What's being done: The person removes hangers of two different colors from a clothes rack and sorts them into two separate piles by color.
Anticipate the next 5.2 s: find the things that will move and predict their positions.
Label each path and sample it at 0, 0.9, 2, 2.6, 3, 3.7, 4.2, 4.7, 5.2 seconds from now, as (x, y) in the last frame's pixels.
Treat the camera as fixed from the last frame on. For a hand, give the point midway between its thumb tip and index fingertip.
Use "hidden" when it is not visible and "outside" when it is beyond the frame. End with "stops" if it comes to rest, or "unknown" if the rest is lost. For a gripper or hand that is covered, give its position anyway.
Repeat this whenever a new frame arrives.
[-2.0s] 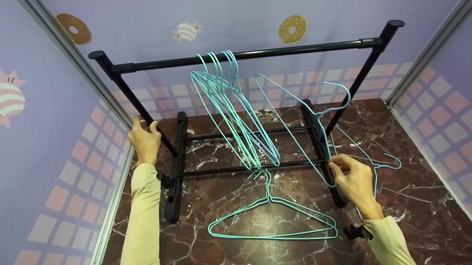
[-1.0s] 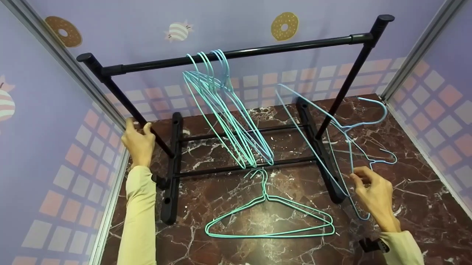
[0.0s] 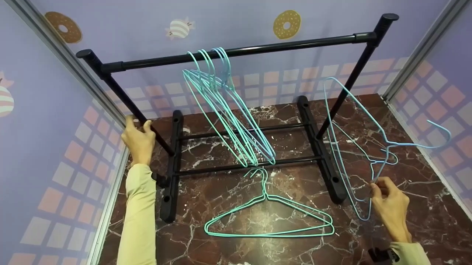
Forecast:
blue wire hanger: (369, 144) (382, 149) (359, 154) (358, 158) (359, 158) (357, 162) (350, 162) stops
right hand: (370, 180) (373, 188) (369, 189) (371, 192) (371, 194) (371, 195) (359, 173) (332, 154) (309, 141)

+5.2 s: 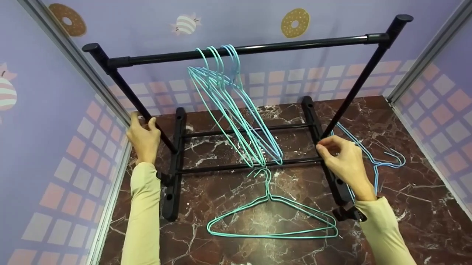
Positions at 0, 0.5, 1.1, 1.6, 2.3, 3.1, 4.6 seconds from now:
mint green wire hanger: (243, 105) (243, 105) (243, 105) (243, 105) (242, 106) (249, 103) (265, 129)
right hand: (316, 143) (295, 135) (280, 135) (270, 134) (264, 134) (269, 133) (295, 154)

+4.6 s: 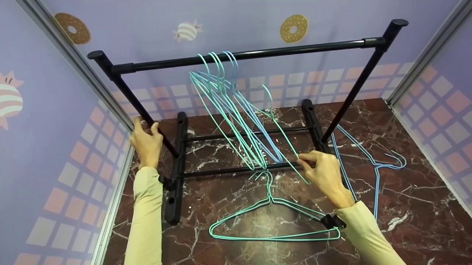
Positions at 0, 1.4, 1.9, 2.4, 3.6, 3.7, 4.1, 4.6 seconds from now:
mint green wire hanger: (265, 132) (279, 167) (280, 176) (280, 189) (272, 212) stops
right hand: (295, 156) (312, 179) (313, 189) (314, 204) (308, 209) stops

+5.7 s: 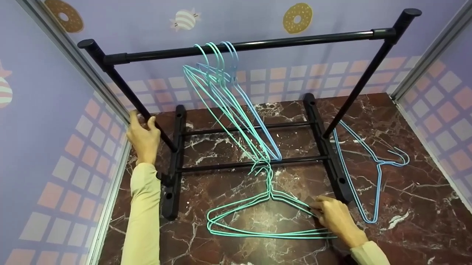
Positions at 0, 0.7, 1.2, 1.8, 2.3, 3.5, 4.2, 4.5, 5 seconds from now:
blue wire hanger: (240, 102) (240, 102) (240, 102) (240, 102) (240, 102) (240, 102) (242, 102) (244, 99) (261, 93)
right hand: (309, 206) (310, 207) (308, 210) (309, 205) (307, 168) (266, 126) (261, 132) (263, 132) (281, 137)

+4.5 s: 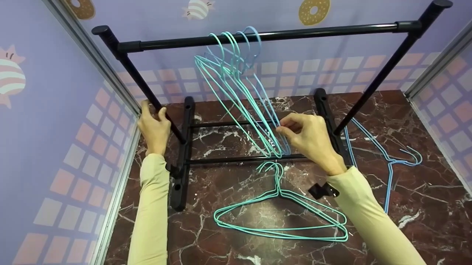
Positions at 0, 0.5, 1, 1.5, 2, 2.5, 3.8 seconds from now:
blue wire hanger: (257, 92) (273, 86) (294, 105) (309, 121) (325, 131) (342, 139) (423, 159)
right hand: (276, 126) (294, 132) (315, 147) (327, 160) (342, 169) (361, 178) (395, 197)

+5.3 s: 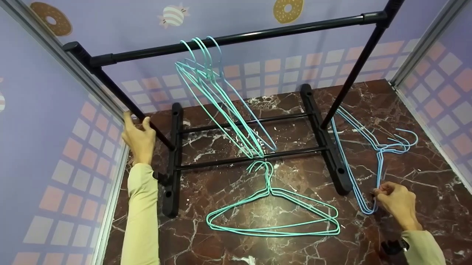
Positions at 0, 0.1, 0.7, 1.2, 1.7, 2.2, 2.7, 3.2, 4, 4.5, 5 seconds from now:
blue wire hanger: (365, 155) (364, 155) (351, 157) stops
blue wire hanger: (227, 96) (227, 96) (227, 96) (227, 96) (227, 96) (227, 96) (227, 96) (227, 96) (253, 83) (271, 86) (282, 94)
right hand: (374, 188) (374, 189) (365, 171) (340, 151) (318, 138) (291, 134) (267, 127) (255, 124) (277, 129) (293, 136) (304, 141)

